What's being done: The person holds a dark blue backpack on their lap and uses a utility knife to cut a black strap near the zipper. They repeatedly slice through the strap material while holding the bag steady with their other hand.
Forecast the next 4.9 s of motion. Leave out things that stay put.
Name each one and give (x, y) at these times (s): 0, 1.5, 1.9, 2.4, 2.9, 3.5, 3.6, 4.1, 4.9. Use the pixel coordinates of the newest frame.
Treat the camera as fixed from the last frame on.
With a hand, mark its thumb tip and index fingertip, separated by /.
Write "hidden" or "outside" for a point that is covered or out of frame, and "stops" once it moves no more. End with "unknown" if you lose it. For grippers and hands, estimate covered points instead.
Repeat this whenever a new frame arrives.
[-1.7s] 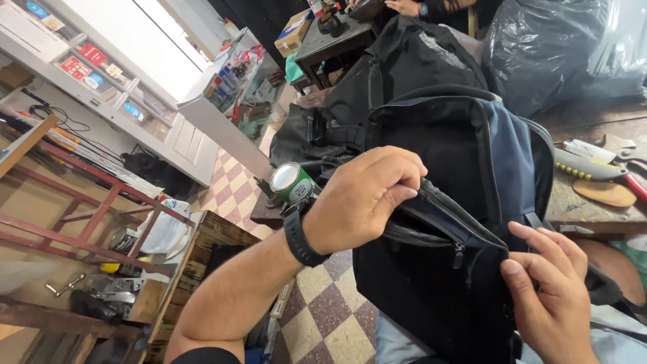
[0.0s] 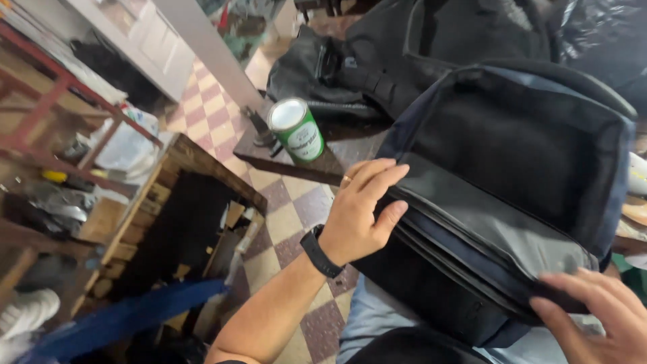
dark blue backpack: (495, 202) (452, 204) (478, 201) (513, 199) (470, 207) (495, 201) (517, 197) (524, 199) (522, 211)
left hand: (408, 207)/(405, 167) (399, 232)/(402, 225) (402, 222)/(407, 221) (380, 224)/(389, 219) (410, 249)/(407, 219) (424, 195)/(419, 169) (441, 193)/(436, 153) (482, 193)/(504, 196) (464, 155)/(463, 163)

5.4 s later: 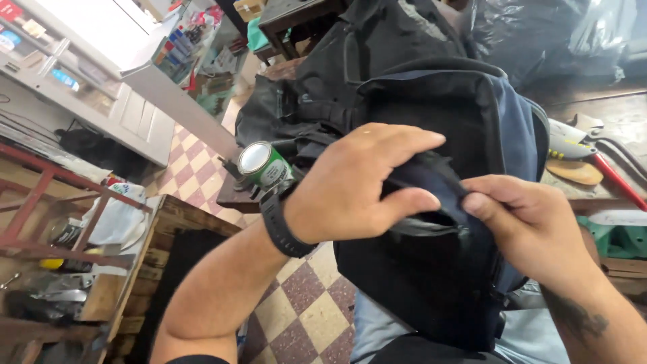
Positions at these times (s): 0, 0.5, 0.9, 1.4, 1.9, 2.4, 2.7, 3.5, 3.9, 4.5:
dark blue backpack: (450, 197) (445, 198) (442, 179) (463, 188) (468, 216) (457, 220) (464, 227) (415, 232) (404, 221) (406, 224)
left hand: (438, 200)/(439, 140) (403, 179)/(405, 178) (397, 142)/(393, 146) (356, 185)/(356, 185) (385, 251)/(396, 242) (496, 295)/(493, 277) (451, 283)/(500, 272) (433, 219)/(456, 191) (440, 213)/(466, 181) (437, 217)/(459, 179)
right hand: (467, 200)/(459, 193) (513, 246)/(509, 236) (488, 290)/(497, 235) (542, 277)/(550, 214) (573, 273)/(587, 275) (551, 259)/(541, 262) (547, 291)/(566, 273) (510, 156)/(497, 132) (470, 211)/(470, 199) (465, 223)/(454, 142)

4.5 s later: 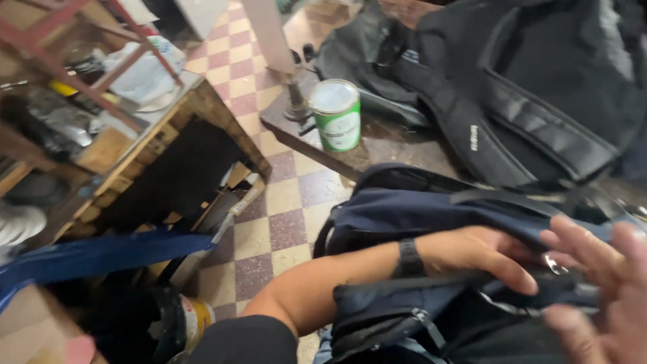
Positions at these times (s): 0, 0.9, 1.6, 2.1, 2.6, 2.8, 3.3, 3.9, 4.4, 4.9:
dark blue backpack: (475, 268) (497, 278) (506, 283) (509, 290) (513, 294) (506, 292) (501, 295) (492, 291) (488, 294) (488, 295)
gray and yellow utility knife: hidden hidden outside outside outside outside outside (596, 316) (579, 300) (579, 298)
left hand: (528, 289)/(567, 257) (517, 272)/(547, 250) (520, 268)/(533, 256) (537, 270)/(531, 256) (540, 270)/(542, 269) (550, 275)/(549, 280) (545, 272)/(535, 286) (546, 277)/(547, 284) (547, 278)/(551, 288) (548, 279)/(549, 290)
right hand: (559, 315)/(619, 230) outside outside outside/(619, 362) outside outside outside outside/(635, 316) (644, 328)/(616, 292) (646, 320)/(611, 288)

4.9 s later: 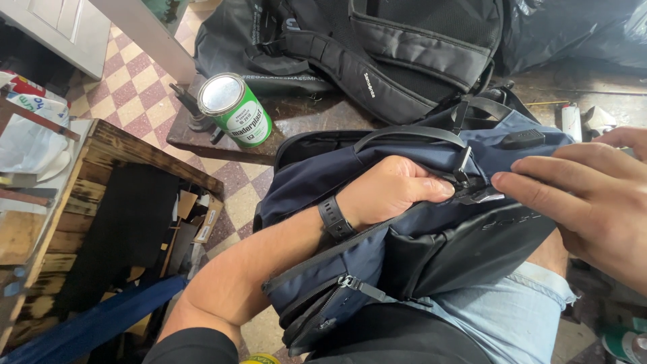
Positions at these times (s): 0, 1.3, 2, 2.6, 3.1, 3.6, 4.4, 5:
gray and yellow utility knife: (490, 195) (500, 194) (495, 197) (497, 199) (505, 205) (500, 202) (521, 211) (512, 209)
left hand: (452, 191)/(457, 200) (452, 193)/(454, 207) (455, 190)/(467, 199) (453, 193)/(461, 203) (455, 193)/(469, 201) (453, 194)/(462, 204) (453, 194)/(455, 209) (455, 196)/(438, 215)
right hand: (536, 193)/(500, 177) (527, 204)/(513, 175) (561, 186)/(508, 179) (572, 193)/(511, 186) (579, 195)/(520, 191) (570, 196)/(512, 191) (581, 220)/(532, 200) (584, 221)/(524, 200)

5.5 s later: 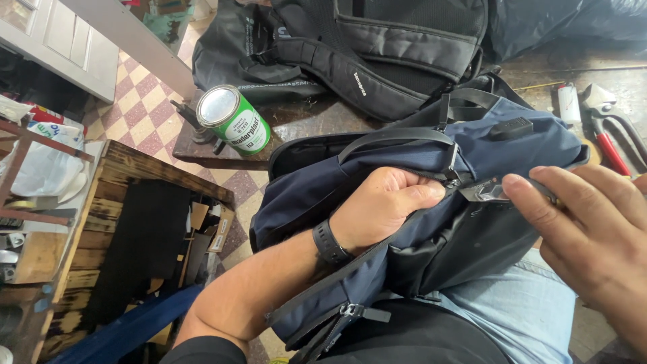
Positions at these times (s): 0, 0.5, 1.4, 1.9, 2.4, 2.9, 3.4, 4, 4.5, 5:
dark blue backpack: (409, 224) (415, 222) (415, 224) (414, 222) (418, 226) (417, 232) (418, 231) (421, 236) (420, 236) (427, 238)
gray and yellow utility knife: (497, 191) (570, 216) (471, 258) (512, 231) (565, 285) (517, 299) (518, 298) (503, 308) (499, 307) (493, 309)
left hand: (441, 190)/(433, 210) (456, 189)/(446, 208) (443, 188)/(447, 199) (440, 184)/(451, 194) (445, 196)/(452, 203) (448, 198)/(454, 211) (451, 197)/(453, 210) (452, 195)/(462, 201) (451, 195)/(455, 209) (442, 212)/(411, 221)
right hand: (558, 202)/(514, 182) (529, 228)/(563, 172) (442, 250)/(443, 231) (510, 233)/(525, 180) (536, 287)/(558, 219) (476, 267)/(503, 220) (472, 252)/(482, 220) (460, 262)/(467, 230) (458, 266)/(466, 231) (452, 277)/(460, 234)

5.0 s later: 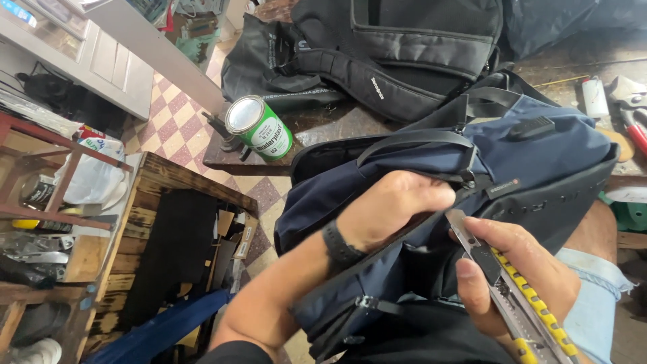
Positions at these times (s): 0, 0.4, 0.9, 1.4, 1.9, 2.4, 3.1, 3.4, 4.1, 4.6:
dark blue backpack: (440, 222) (434, 222) (431, 221) (433, 221) (434, 221) (432, 220) (432, 221) (431, 220) (434, 216) (431, 200)
gray and yellow utility knife: (508, 291) (492, 289) (493, 285) (474, 292) (488, 290) (486, 286) (472, 288) (468, 290) (471, 285) (472, 257)
left hand: (454, 198)/(424, 206) (438, 213)/(425, 218) (433, 201)/(423, 213) (432, 197)/(431, 212) (432, 197)/(427, 212) (433, 193)/(425, 208) (435, 191)/(429, 209) (433, 189)/(427, 206) (435, 182)/(431, 195) (397, 175)/(396, 186)
right hand: (467, 261)/(474, 219) (453, 250)/(465, 216) (451, 246)/(475, 213) (431, 256)/(453, 234) (454, 254)/(474, 225) (448, 246)/(472, 222) (432, 253)/(454, 231) (427, 261)/(448, 231) (429, 250)/(450, 225) (430, 216)/(446, 193)

